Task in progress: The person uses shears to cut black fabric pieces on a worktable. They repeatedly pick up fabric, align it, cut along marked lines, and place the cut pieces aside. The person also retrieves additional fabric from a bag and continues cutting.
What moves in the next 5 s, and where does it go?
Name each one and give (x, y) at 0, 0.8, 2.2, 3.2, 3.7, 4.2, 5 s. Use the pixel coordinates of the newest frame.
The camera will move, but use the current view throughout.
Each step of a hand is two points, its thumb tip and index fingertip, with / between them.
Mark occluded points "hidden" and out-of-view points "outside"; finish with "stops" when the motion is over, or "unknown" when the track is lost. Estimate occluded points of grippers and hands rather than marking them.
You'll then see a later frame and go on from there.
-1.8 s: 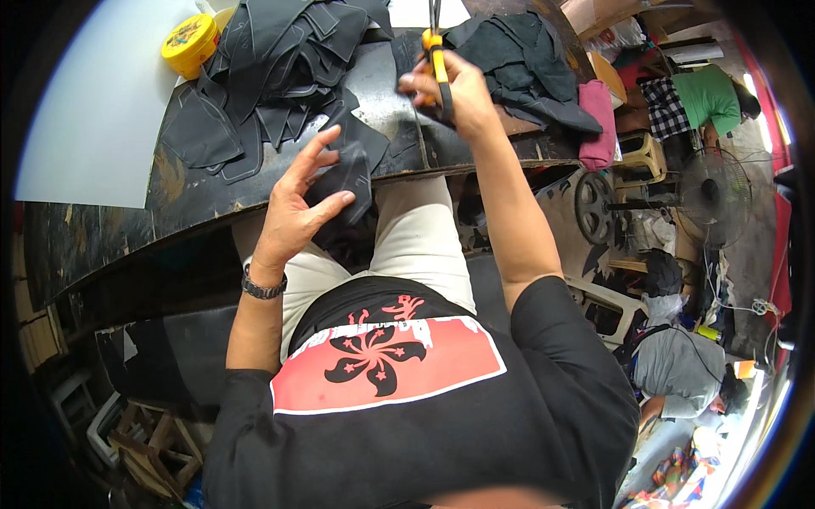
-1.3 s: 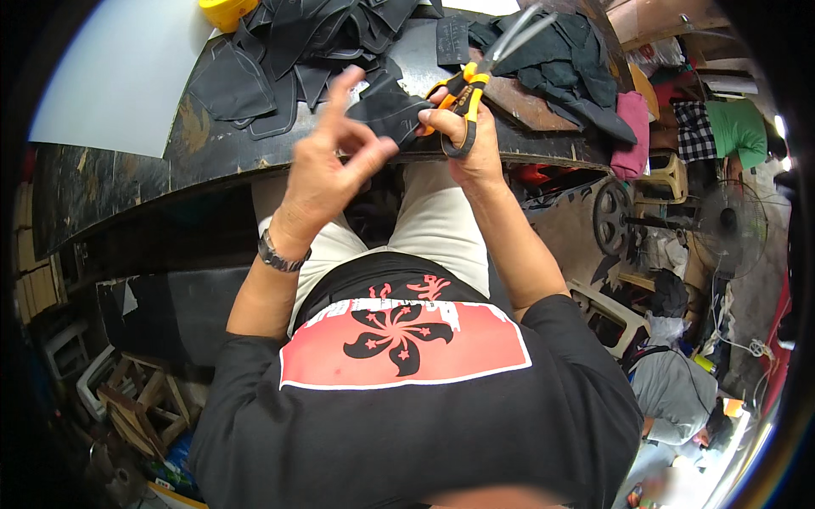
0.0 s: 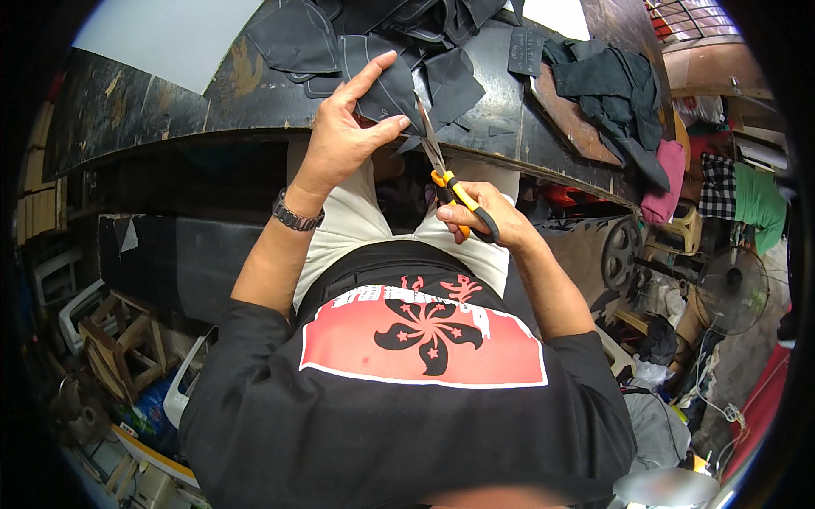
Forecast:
yellow and black shears: (441, 172) (449, 182) (441, 177) (438, 180) (439, 173) (435, 177) (447, 195)
small marked black fabric piece: (381, 79) (378, 78) (397, 99) (404, 108) (408, 116) (410, 121) (422, 134)
left hand: (400, 118)/(390, 58) (401, 120)/(393, 55) (411, 131)/(403, 63) (412, 129)/(404, 67) (415, 127)/(406, 72) (410, 132)/(401, 84) (423, 146)/(414, 92)
right hand: (434, 212)/(442, 212) (441, 220)/(450, 222) (435, 211)/(454, 225) (426, 214)/(443, 227) (426, 198)/(440, 214) (422, 204)/(440, 219) (420, 186)/(433, 207)

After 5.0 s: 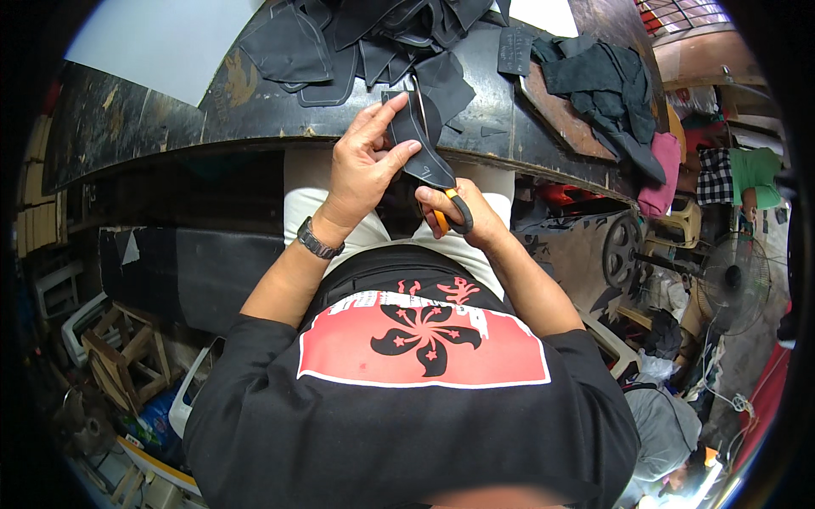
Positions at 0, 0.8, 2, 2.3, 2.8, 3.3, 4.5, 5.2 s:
yellow and black shears: (442, 197) (438, 194) (571, 103) (560, 96) (557, 96) (556, 95) (567, 104) (571, 104)
black fabric offcut: (447, 84) (447, 84) (469, 90) (467, 107) (462, 114) (460, 114) (461, 149) hidden
left hand: (416, 150)/(405, 97) (419, 151)/(406, 100) (443, 122)/(461, 101) (432, 137)/(460, 117) (439, 135)/(454, 96) (437, 129)/(452, 91) (456, 134)/(465, 115) (530, 85)/(536, 62)
right hand: (415, 189)/(429, 210) (410, 196)/(426, 216) (540, 98)/(537, 102) (523, 96)/(528, 103) (522, 96)/(525, 104) (520, 96)/(525, 105) (532, 98)/(536, 106) (538, 98)/(534, 101)

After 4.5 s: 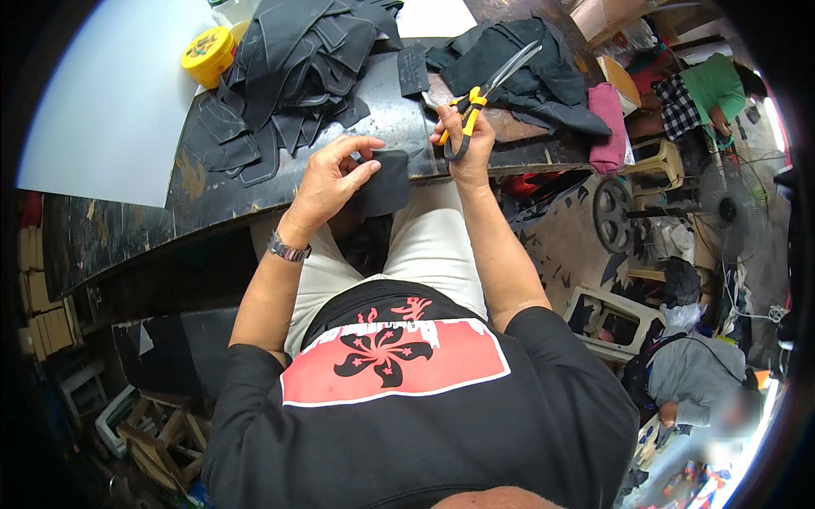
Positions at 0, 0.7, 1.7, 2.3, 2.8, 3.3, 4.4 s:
yellow and black shears: (475, 99) (479, 98) (507, 104) (508, 103) (506, 101) (478, 112) (481, 65)
large marked black fabric piece: hidden hidden (495, 57) (439, 104) (436, 121) (378, 131) (336, 106)
left hand: (378, 168)/(382, 148) (439, 96)/(437, 72) (480, 43)/(479, 35) (412, 155)/(399, 114) (419, 184)/(435, 129) (312, 191)/(327, 171) (296, 112)/(298, 100)
right hand: (439, 108)/(447, 113) (444, 106)/(445, 110) (477, 101)/(467, 109) (479, 101)/(472, 111) (465, 103)/(476, 100) (436, 127)/(442, 125) (419, 111)/(444, 101)

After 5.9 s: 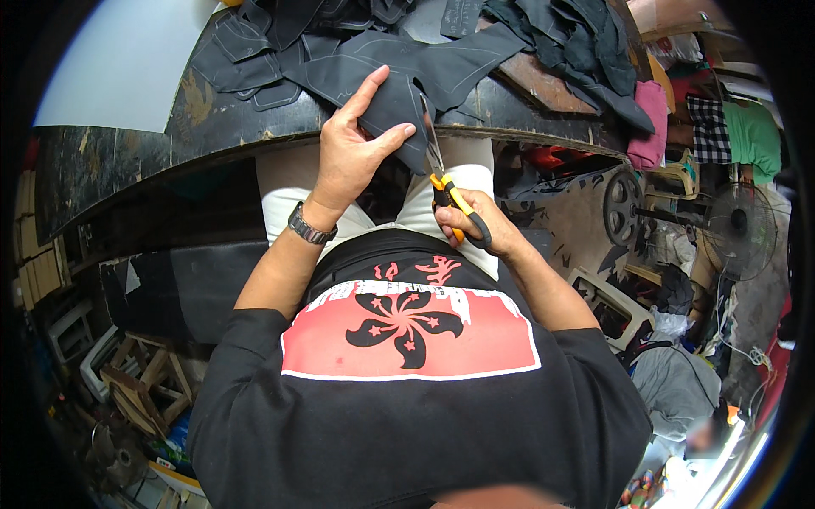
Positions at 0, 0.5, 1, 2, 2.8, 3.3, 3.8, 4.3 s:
yellow and black shears: (441, 181) (443, 186) (441, 174) (440, 174) (437, 187) (437, 171) (425, 158) (427, 158)
large marked black fabric piece: (395, 79) (397, 81) (400, 86) (399, 97) (404, 103) (392, 99) (386, 108) (372, 99)
left hand: (413, 129)/(389, 69) (415, 127)/(391, 68) (419, 137)/(398, 76) (420, 153)/(395, 88) (419, 161)/(394, 100) (400, 138)/(397, 103) (380, 123)/(367, 78) (377, 110)/(362, 62)
right hand: (431, 209)/(441, 219) (429, 218)/(444, 230) (428, 200)/(438, 216) (426, 195)/(434, 217) (415, 210)/(428, 232) (440, 188)/(436, 218) (422, 184)/(427, 206) (427, 193)/(439, 205)

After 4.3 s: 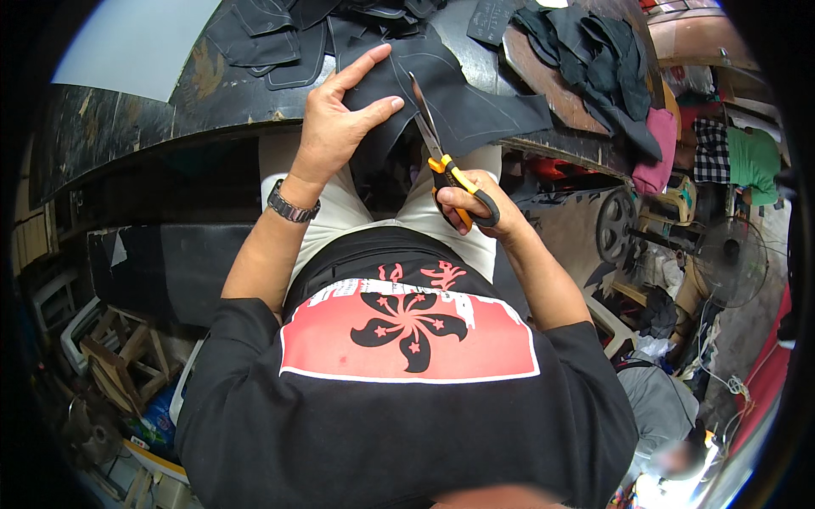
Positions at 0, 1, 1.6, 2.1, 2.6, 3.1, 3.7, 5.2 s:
yellow and black shears: (439, 159) (430, 131) (424, 135) (421, 126) (431, 117) (427, 117) (426, 108) (625, 5)
large marked black fabric piece: (392, 92) (386, 74) (386, 80) (378, 77) (383, 79) (378, 80) (377, 82) (295, 63)
left hand: (396, 103)/(387, 52) (399, 91)/(382, 23) (390, 82)/(371, 21) (391, 83)/(365, 19) (387, 76)/(371, 21) (384, 79)/(364, 18) (386, 89)/(369, 24) (299, 38)/(269, 4)
right hand: (436, 194)/(445, 207) (423, 162)/(438, 181) (410, 167)/(430, 184) (409, 158)/(426, 176) (411, 142)/(424, 163) (410, 151)/(435, 166) (408, 141)/(430, 156) outside/(625, 11)

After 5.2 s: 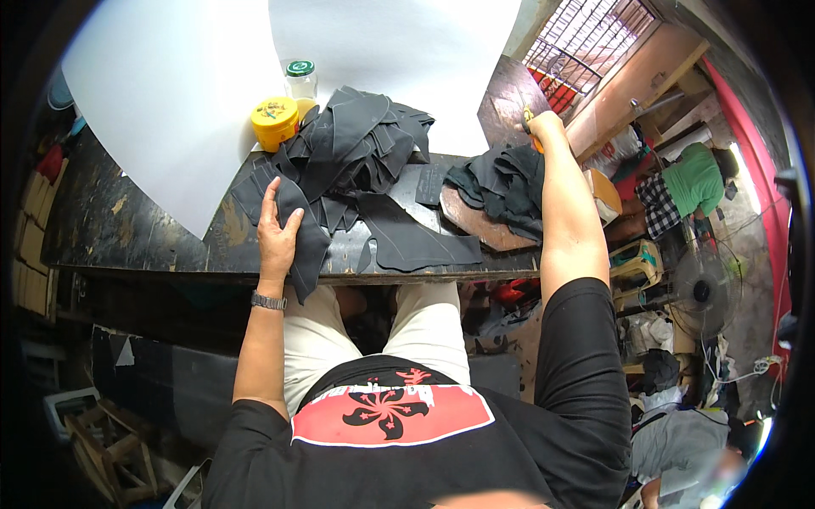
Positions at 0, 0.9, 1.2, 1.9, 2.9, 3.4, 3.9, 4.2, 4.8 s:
yellow and black shears: (530, 125) (437, 192) (428, 204) (390, 294) (389, 287) stops
large marked black fabric piece: (298, 229) (387, 228) (343, 229) (331, 219) (331, 226) (335, 227) (339, 229) stops
left hand: (300, 210)/(278, 179) (379, 254)/(364, 198) (394, 266)/(374, 217) (358, 233)/(338, 194) (367, 240)/(348, 200) (370, 250)/(354, 202) (366, 248)/(341, 199) (365, 249)/(339, 196) (368, 261)/(348, 203)
right hand: (513, 120)/(531, 129) (402, 211)/(406, 211) (391, 226)/(394, 225) (383, 324)/(387, 323) (377, 314)/(392, 321) (383, 308)/(392, 318) (385, 314)/(396, 324) (384, 316)/(401, 324) (386, 309)/(401, 322)

